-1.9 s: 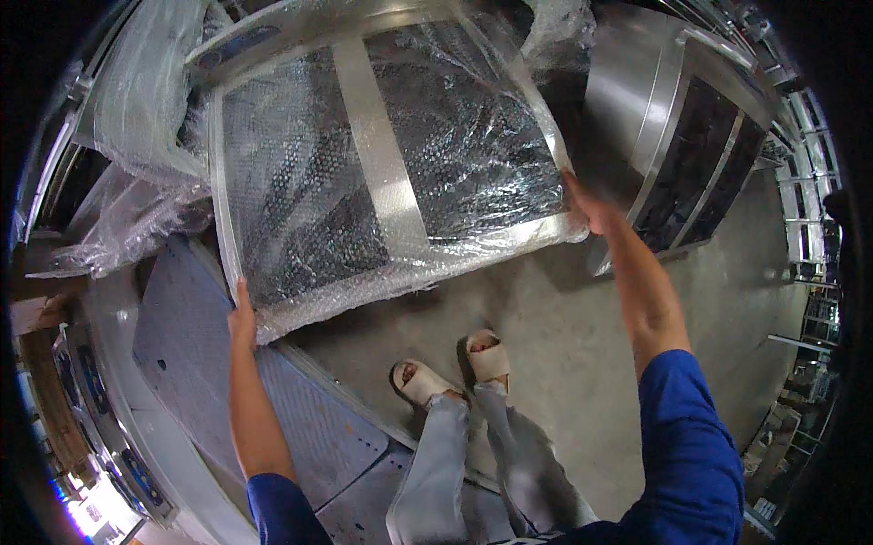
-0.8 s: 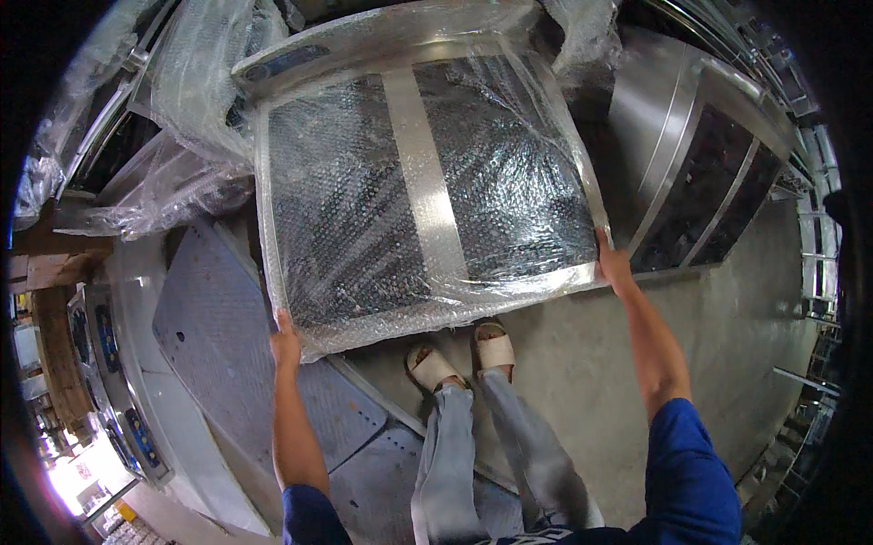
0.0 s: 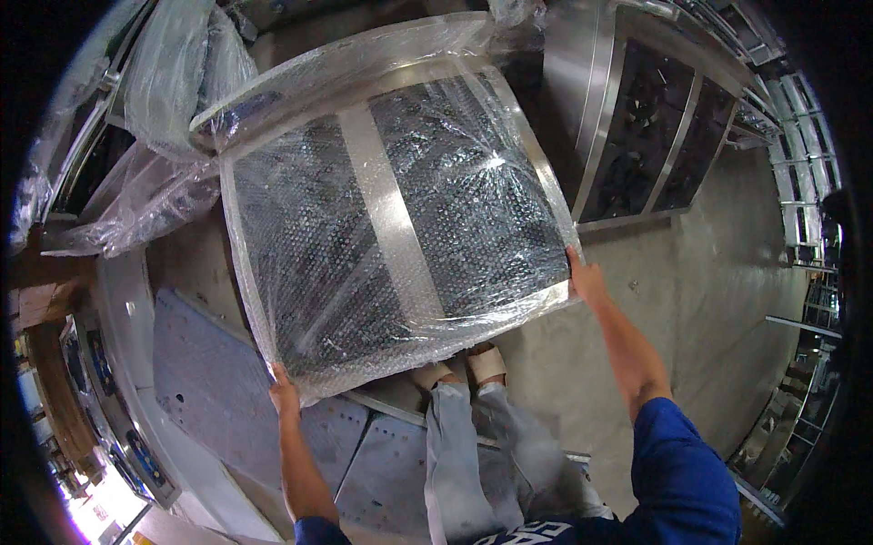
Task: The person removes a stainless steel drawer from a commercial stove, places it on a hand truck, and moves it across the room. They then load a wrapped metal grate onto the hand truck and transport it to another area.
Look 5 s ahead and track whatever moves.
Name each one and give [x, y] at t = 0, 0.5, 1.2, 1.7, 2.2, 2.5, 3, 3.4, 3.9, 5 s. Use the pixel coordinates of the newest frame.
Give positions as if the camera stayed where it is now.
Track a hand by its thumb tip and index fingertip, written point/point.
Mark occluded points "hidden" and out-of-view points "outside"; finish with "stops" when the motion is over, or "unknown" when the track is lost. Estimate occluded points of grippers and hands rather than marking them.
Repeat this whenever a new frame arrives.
bubble-wrapped gas stove: [390, 218] [394, 225] [379, 238] [371, 257] [372, 251] [374, 238] [378, 252] [391, 259] [394, 262] [409, 254]
left hand: [272, 364]/[292, 389] [271, 367]/[289, 394] [263, 374]/[275, 400] [251, 368]/[261, 392] [258, 363]/[269, 386] [265, 365]/[274, 388] [264, 368]/[273, 394] [255, 363]/[262, 386] [232, 347]/[234, 363] [231, 343]/[239, 359]
right hand: [566, 246]/[582, 272] [571, 247]/[587, 271] [576, 240]/[595, 257] [572, 239]/[584, 257] [579, 237]/[589, 254] [581, 239]/[592, 259] [575, 243]/[585, 271] [575, 246]/[585, 279] [576, 264]/[582, 294] [576, 313]/[570, 339]

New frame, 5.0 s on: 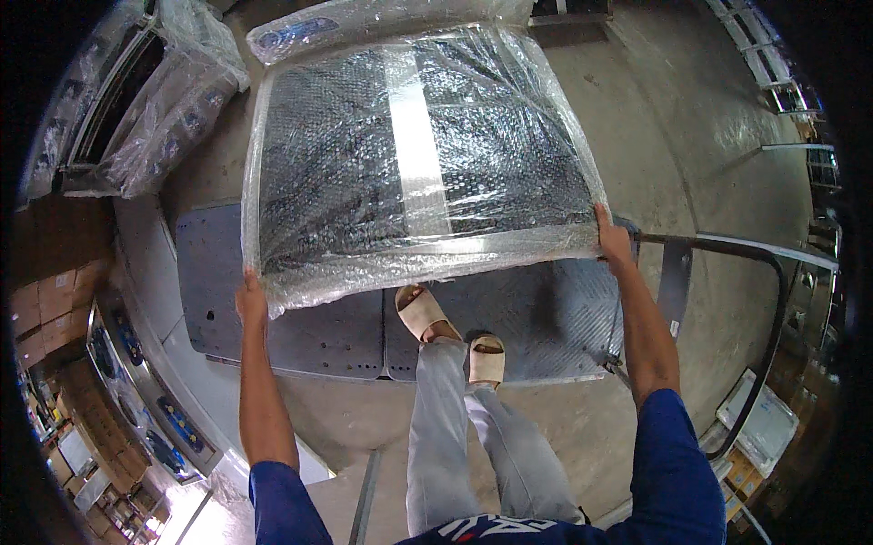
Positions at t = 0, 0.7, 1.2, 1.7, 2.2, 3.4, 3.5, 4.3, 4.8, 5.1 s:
bubble-wrapped gas stove: [416, 150] [424, 148] [427, 146] [445, 131] [425, 128] [427, 130] [434, 126] [466, 132] stops
left hand: [249, 263]/[260, 284] [254, 270]/[264, 284] [258, 275]/[256, 283] [239, 246]/[258, 256] [238, 266]/[259, 277] [250, 297]/[266, 307] [251, 289]/[271, 296] [528, 316]/[511, 313] [585, 302]/[578, 315] [568, 293]/[557, 304]
right hand: [600, 205]/[600, 240] [603, 204]/[602, 245] [601, 221]/[602, 255] [597, 227]/[588, 270] [595, 225]/[592, 265] [589, 261]/[578, 299] [589, 261]/[580, 300] [657, 328]/[641, 332] [783, 260]/[775, 266] [789, 116]/[781, 123]

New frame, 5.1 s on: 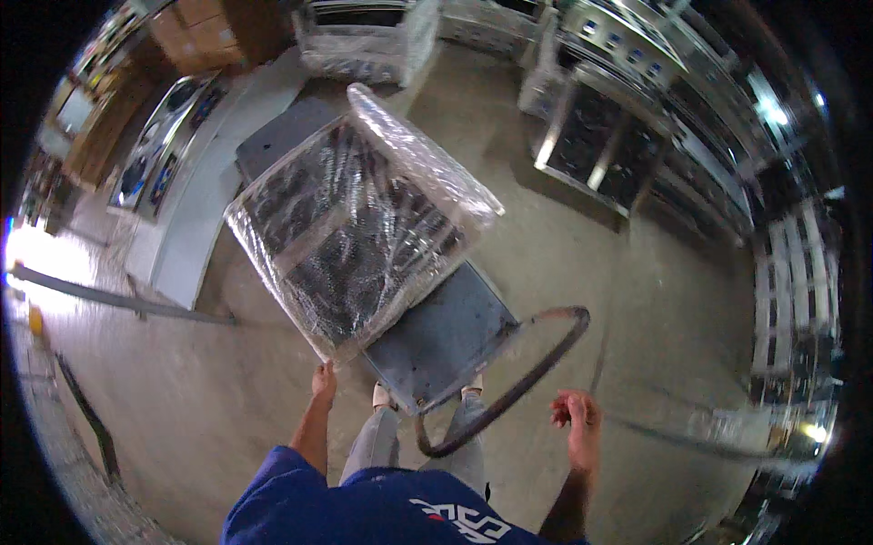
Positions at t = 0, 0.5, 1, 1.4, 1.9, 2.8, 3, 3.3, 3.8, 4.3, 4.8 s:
bubble-wrapped gas stove: [352, 234] [354, 232] [340, 241] [380, 266] [381, 249] stops
left hand: [328, 362]/[325, 367] [318, 334]/[319, 348] [307, 340]/[315, 358] [352, 385]/[354, 396] [356, 383]/[354, 380] [559, 337]/[523, 325] [591, 287]/[558, 282] [600, 228]/[578, 221] [641, 96]/[635, 100] [594, 59]/[584, 56] [592, 79]/[581, 72]
right hand: [572, 398]/[559, 399] [496, 201]/[514, 192] [482, 208]/[487, 194] [535, 261]/[544, 258] [594, 316]/[594, 324] [647, 372]/[640, 378] [670, 323]/[665, 330] [671, 280]/[666, 287] [678, 166]/[680, 173] [656, 113]/[659, 115] [662, 130]/[667, 133]

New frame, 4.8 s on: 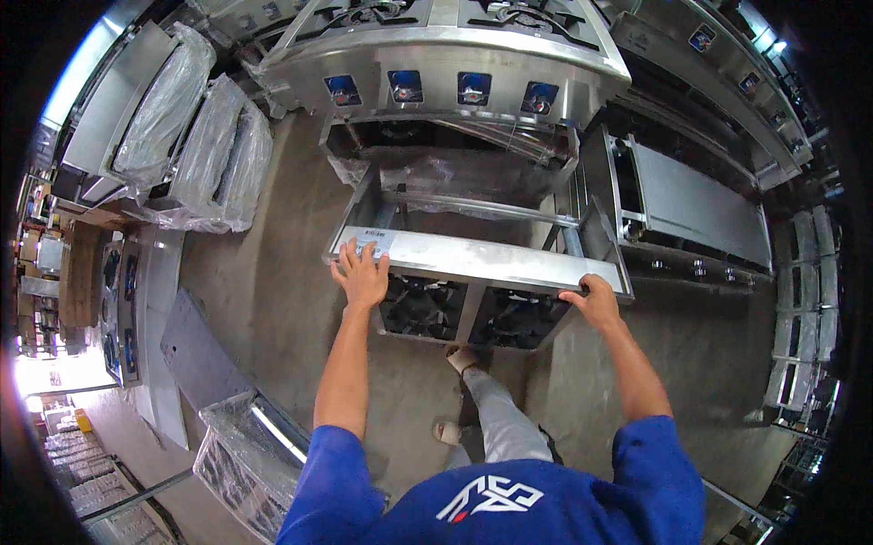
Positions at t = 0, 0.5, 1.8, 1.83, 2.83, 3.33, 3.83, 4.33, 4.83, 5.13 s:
unwrapped steel four-burner stove: [473, 286] [472, 298] [459, 336] [458, 335] [315, 287] [295, 307] [308, 318] [297, 308] [297, 302] [300, 298]
left hand: [385, 258]/[367, 243] [385, 299]/[353, 318] [358, 362]/[351, 355] [352, 363]/[345, 356] [187, 350]/[185, 348] [180, 350]/[180, 348] [182, 344]/[183, 341] [179, 315]/[182, 312] [176, 295]/[180, 294] [179, 287]/[184, 287]
right hand: [562, 296]/[581, 287] [510, 261]/[527, 271] [479, 318]/[496, 320] [475, 321]/[491, 321] [303, 291]/[316, 287] [273, 309]/[285, 306] [266, 302]/[279, 304] [263, 282]/[274, 285] [266, 274]/[277, 277] [271, 268]/[283, 271]

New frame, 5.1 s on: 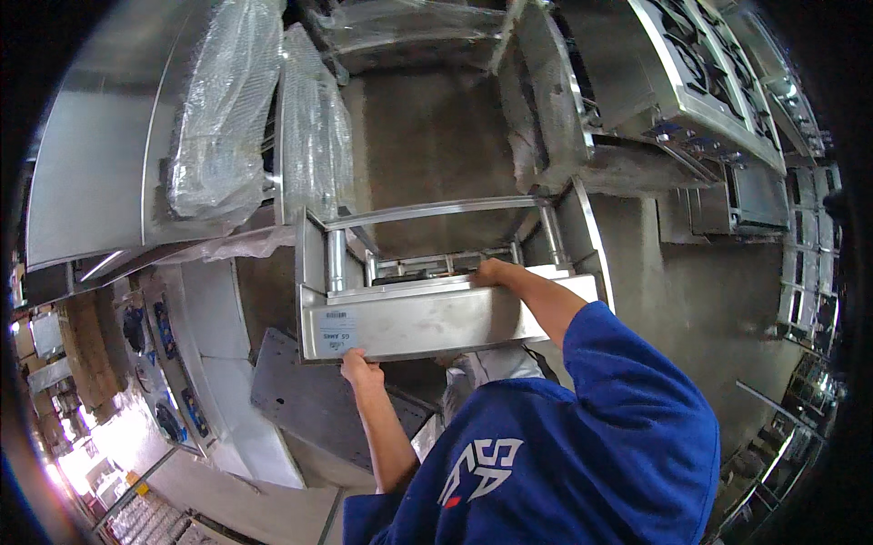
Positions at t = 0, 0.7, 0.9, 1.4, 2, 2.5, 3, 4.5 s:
unwrapped steel four-burner stove: [447, 293] [431, 272] [444, 270] [467, 291] [465, 285] [461, 230] [453, 214] [424, 206]
left hand: [360, 350]/[354, 343] [354, 322]/[346, 316] [355, 316]/[344, 310] [349, 312]/[341, 303] [335, 290]/[328, 281] [328, 219]/[323, 217] [328, 178]/[325, 186] [454, 287]/[457, 294]
right hand: [472, 280]/[478, 278] [464, 264]/[474, 262] [467, 252]/[478, 250] [493, 341]/[515, 301] [489, 295]/[502, 283] [489, 220]/[497, 208] [484, 178]/[490, 168] [483, 99]/[486, 90]

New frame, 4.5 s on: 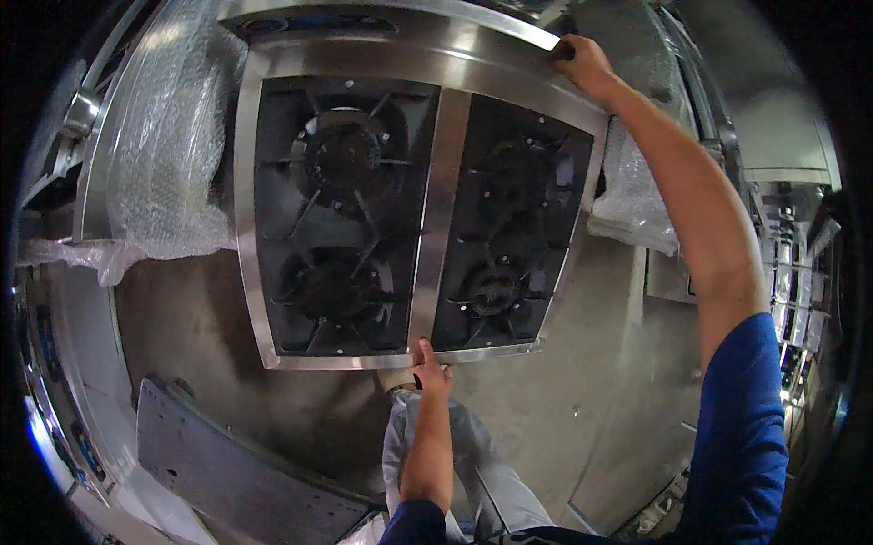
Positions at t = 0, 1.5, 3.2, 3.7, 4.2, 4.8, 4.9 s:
unwrapped steel four-burner stove: [434, 211] [423, 172] [410, 178] stops
blue-gray platform hand truck: [280, 497] [280, 497] [280, 497] [280, 497] [280, 497] outside outside
left hand: [421, 339]/[419, 345] [440, 320]/[406, 340] unknown
right hand: [548, 61]/[553, 51] [554, 284]/[554, 296] unknown

